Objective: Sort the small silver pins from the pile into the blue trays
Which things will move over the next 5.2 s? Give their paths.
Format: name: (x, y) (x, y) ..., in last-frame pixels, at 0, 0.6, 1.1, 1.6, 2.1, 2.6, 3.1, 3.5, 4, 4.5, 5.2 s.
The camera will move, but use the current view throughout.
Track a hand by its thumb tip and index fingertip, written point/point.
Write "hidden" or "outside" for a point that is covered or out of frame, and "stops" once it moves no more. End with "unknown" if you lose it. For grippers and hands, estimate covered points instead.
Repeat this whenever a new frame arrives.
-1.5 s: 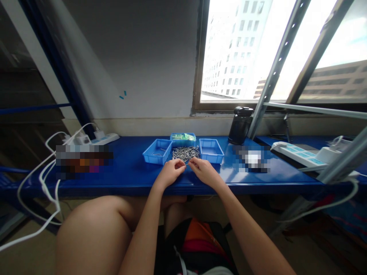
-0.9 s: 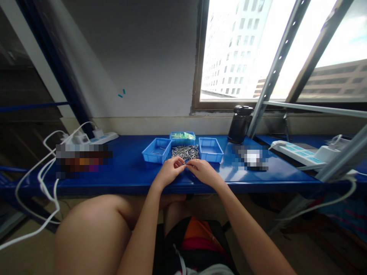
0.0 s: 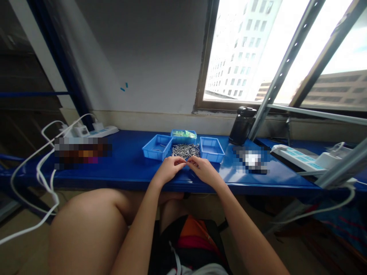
small silver pin: (187, 163) (186, 161) (186, 162) (187, 161) (186, 160) (177, 151) (158, 147) (163, 148) (163, 148) (163, 148) hidden
left hand: (186, 164)/(188, 165) (185, 162)/(185, 163) (185, 162)/(185, 162) (185, 162)/(185, 164) (184, 160)/(184, 166) (177, 151)/(177, 151) (158, 138)/(156, 139) (159, 144)/(158, 143) (179, 151)/(179, 154) (181, 160)/(180, 163) (181, 162)/(179, 163)
right hand: (188, 163)/(187, 164) (189, 162)/(188, 165) (189, 165)/(188, 167) (189, 163)/(188, 165) (190, 162)/(189, 165) (197, 154)/(195, 154) (201, 153)/(202, 150) (203, 152)/(203, 151) (190, 164)/(187, 160) (187, 163)/(186, 161) (187, 164)/(184, 163)

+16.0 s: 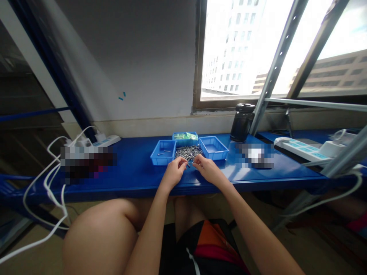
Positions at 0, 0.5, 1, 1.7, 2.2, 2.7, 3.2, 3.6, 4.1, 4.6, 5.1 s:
left hand: (187, 163)/(188, 165) (186, 161)/(187, 167) (186, 160)/(185, 170) (186, 160)/(186, 169) (187, 163)/(188, 165) (187, 162)/(187, 167) (186, 160)/(185, 169) (187, 162)/(188, 165) (189, 164)/(190, 165) (195, 174)/(197, 159) (188, 163)/(190, 166)

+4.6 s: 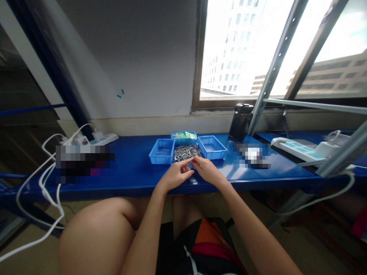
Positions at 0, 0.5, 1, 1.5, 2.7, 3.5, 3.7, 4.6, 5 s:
left hand: (193, 173)/(195, 158) (187, 162)/(189, 165) (190, 165)/(191, 170) (189, 163)/(190, 165) (189, 163)/(190, 165) (190, 165)/(191, 166) (189, 165)/(190, 165) (190, 165)/(191, 166) (187, 163)/(188, 163)
right hand: (193, 162)/(194, 167) (193, 161)/(193, 163) (191, 166)/(189, 163) (192, 163)/(191, 165) (194, 162)/(189, 156) (195, 162)/(192, 161) stops

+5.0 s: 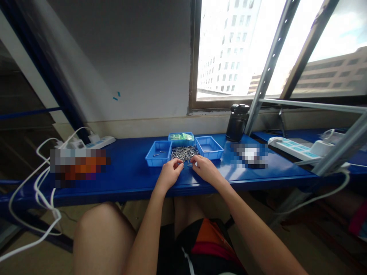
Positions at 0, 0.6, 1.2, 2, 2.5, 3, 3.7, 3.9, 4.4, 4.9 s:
left hand: (183, 165)/(184, 165) (185, 168)/(187, 171) (184, 166)/(185, 168) (184, 167)/(183, 169) (186, 168)/(186, 170) (186, 168)/(186, 169) (187, 169)/(190, 164) (187, 172)/(190, 160) (185, 168)/(187, 164) (186, 172)/(189, 173)

